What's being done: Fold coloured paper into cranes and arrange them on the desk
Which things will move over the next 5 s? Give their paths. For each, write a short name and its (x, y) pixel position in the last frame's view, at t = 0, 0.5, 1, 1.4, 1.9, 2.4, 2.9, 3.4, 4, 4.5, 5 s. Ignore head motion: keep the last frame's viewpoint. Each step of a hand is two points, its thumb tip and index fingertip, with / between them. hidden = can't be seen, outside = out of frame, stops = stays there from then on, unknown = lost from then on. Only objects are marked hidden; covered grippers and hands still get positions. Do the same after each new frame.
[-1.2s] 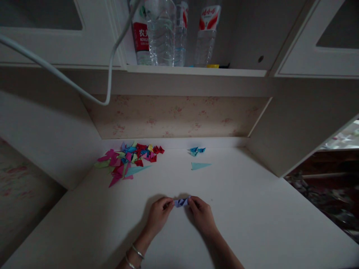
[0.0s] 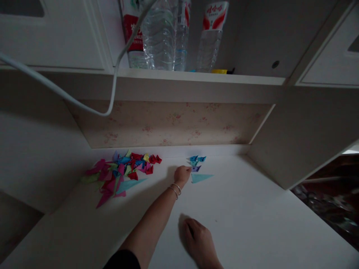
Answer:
left hand: (191, 169)/(191, 169) (193, 170)/(193, 170) (188, 173)/(190, 172) (168, 219)/(170, 222) (166, 234)/(169, 236) (162, 235)/(164, 236) (161, 234)/(162, 235) (161, 234)/(163, 235) (161, 230)/(163, 231) (159, 232)/(163, 232) (160, 234)/(164, 234)
right hand: (185, 223)/(182, 228) (186, 223)/(183, 229) (186, 224)/(183, 229) (184, 228)/(181, 233) (173, 240)/(169, 244) (172, 241)/(169, 244) (172, 241)/(170, 245) (173, 240)/(170, 245) (160, 203)/(156, 206) (130, 188)/(131, 180) (131, 190)/(131, 182)

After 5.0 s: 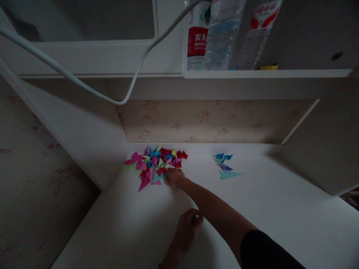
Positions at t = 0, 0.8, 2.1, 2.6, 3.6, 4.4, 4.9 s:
red paper crane: (162, 171) (161, 169) (203, 211) (205, 215) (203, 211) stops
left hand: (203, 217)/(204, 218) (202, 217)/(204, 220) (201, 211)/(199, 205) (204, 215)/(203, 216) (202, 212)/(202, 214) (203, 212)/(201, 211) (200, 212)/(200, 211)
right hand: (166, 179)/(165, 173) (164, 177)/(164, 173) (211, 218)/(205, 207) (213, 213)/(209, 205) (211, 209)/(205, 208) (213, 208)/(209, 216) (213, 209)/(209, 217)

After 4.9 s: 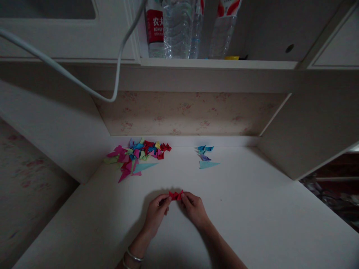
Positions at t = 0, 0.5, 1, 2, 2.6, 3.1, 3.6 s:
right hand: (183, 194)/(180, 202) (182, 194)/(179, 202) (182, 194)/(180, 202) (183, 194)/(179, 193) (183, 194)/(180, 198) stops

